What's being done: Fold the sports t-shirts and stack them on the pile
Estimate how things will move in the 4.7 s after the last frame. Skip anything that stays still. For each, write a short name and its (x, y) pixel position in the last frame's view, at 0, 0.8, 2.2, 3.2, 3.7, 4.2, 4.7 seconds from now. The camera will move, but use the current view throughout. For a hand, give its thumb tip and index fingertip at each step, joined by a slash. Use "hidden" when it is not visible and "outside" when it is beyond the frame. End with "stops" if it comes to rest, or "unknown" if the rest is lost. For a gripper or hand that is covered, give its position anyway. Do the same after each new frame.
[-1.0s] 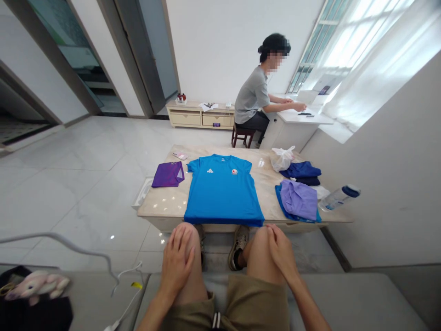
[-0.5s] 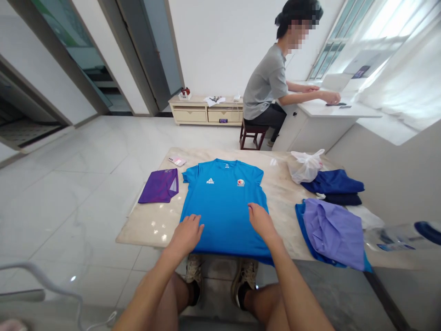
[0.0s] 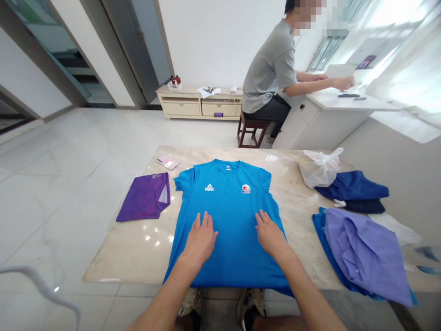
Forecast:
bright blue sports t-shirt: (229, 223) (228, 232) (222, 231) (226, 231) (217, 231) stops
left hand: (215, 230)/(212, 216) (232, 264)/(230, 245) (220, 269)/(219, 250) (223, 269)/(222, 249) (216, 269)/(216, 249) (219, 270)/(219, 251) (218, 270)/(218, 252)
right hand: (258, 225)/(253, 214) (274, 215)/(279, 217) (263, 208)/(266, 208) (296, 216)/(302, 214) (244, 217)/(246, 212) (248, 222)/(248, 208) (242, 222)/(240, 209)

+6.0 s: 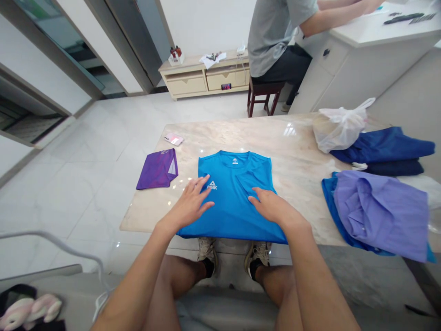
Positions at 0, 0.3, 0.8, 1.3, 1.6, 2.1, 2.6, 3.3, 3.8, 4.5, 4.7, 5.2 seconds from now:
left hand: (209, 199)/(208, 187) (215, 203)/(216, 188) (232, 200)/(233, 188) (223, 210)/(223, 198) (183, 265)/(187, 263) (170, 298)/(182, 278) outside/(178, 298) (177, 321)/(189, 303) outside/(204, 321) outside/(196, 327) (177, 270)/(186, 263) (207, 166)/(203, 165)
right hand: (250, 197)/(252, 190) (249, 198)/(251, 192) (253, 198)/(255, 192) (253, 198)/(253, 191) (265, 237)/(268, 230) outside/(260, 298) outside/(263, 322) outside/(245, 330) outside/(216, 323) outside (304, 317)/(289, 293) (270, 166)/(272, 167)

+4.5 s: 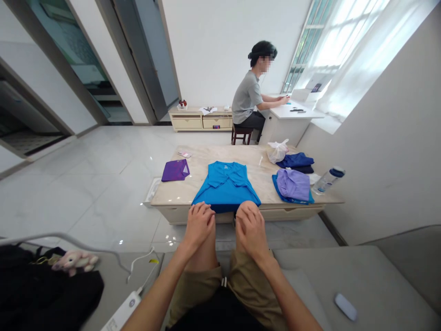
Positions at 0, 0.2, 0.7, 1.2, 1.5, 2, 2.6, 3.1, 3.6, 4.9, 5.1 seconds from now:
bright blue sports t-shirt: (227, 186) (227, 186) (227, 199) (225, 188) (224, 177) (223, 176) (223, 176) (223, 176) (222, 178) (226, 186) (224, 186)
left hand: (212, 214)/(215, 213) (206, 194)/(208, 195) (209, 168)/(206, 169) (207, 143)/(204, 145) (202, 165)/(200, 166) (218, 213)/(220, 213) (211, 217)/(214, 218) (204, 215)/(211, 215) (212, 205)/(217, 204) (247, 184)/(246, 184) (239, 183)/(239, 187)
right hand: (241, 221)/(236, 214) (253, 196)/(250, 195) (246, 169)/(247, 170) (243, 142)/(245, 142) (247, 163)/(247, 163) (246, 206)/(245, 200) (263, 208)/(261, 204) (249, 178)/(253, 178) (244, 179)/(250, 183) (249, 173)/(249, 178) (250, 170)/(251, 173)

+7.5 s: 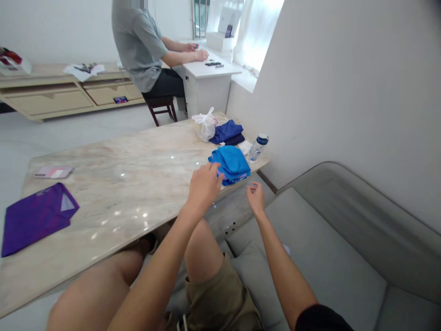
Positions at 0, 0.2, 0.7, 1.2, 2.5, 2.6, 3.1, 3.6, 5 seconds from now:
left hand: (220, 175)/(219, 169) (166, 234)/(167, 227) (142, 273)/(139, 277) (95, 319)/(104, 299) outside/(113, 307) outside/(114, 306) (100, 323)/(114, 302) (94, 330)/(110, 304) (96, 318)/(106, 295)
right hand: (245, 187)/(245, 187) (217, 216)/(217, 209) (170, 256)/(180, 227) (123, 317)/(141, 269) (134, 271)/(146, 241) (135, 272)/(147, 241) (139, 294)/(147, 257) (156, 278)/(165, 244) (169, 262)/(173, 236)

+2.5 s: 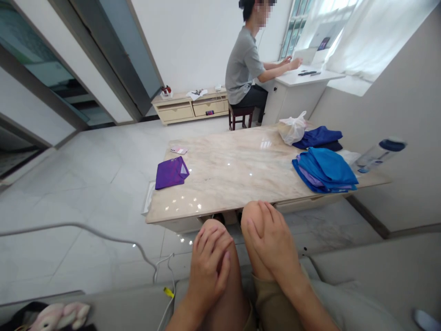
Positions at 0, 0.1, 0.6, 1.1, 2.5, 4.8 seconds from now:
dark purple sports t-shirt: (172, 172) (172, 172) (172, 172) (172, 172) (172, 172) (180, 187)
left hand: (222, 254)/(233, 239) (224, 253)/(234, 239) (227, 245)/(234, 235) (223, 248)/(231, 236) (226, 239)/(231, 228) (187, 192)/(188, 193)
right hand: (249, 220)/(257, 202) (250, 221)/(257, 202) (252, 240)/(258, 215) (267, 234)/(270, 211) (279, 227)/(276, 209) (277, 228)/(273, 211)

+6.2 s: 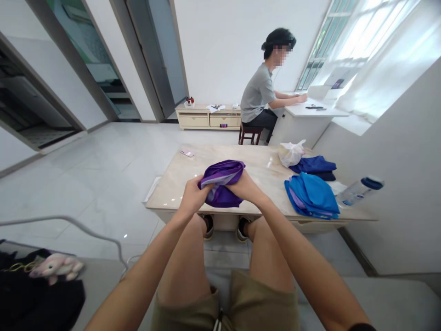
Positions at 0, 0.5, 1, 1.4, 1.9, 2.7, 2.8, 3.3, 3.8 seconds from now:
dark purple sports t-shirt: (223, 182) (237, 170) (229, 155) (228, 180) (232, 179) (239, 194) (240, 183) (237, 181) (231, 180)
left hand: (218, 179)/(216, 179) (228, 163)/(231, 166) (206, 157)/(209, 157) (225, 169)/(224, 170) (225, 166)/(228, 165) (228, 182)/(223, 187) (216, 169)/(214, 174) (217, 181)/(214, 164) (217, 171)/(222, 169)
right hand: (222, 179)/(219, 175) (245, 169)/(240, 171) (253, 164)/(249, 164) (243, 181)/(242, 179) (239, 175)/(238, 178) (250, 179)/(249, 182) (262, 168)/(261, 169) (252, 168)/(249, 170) (237, 172)/(238, 173)

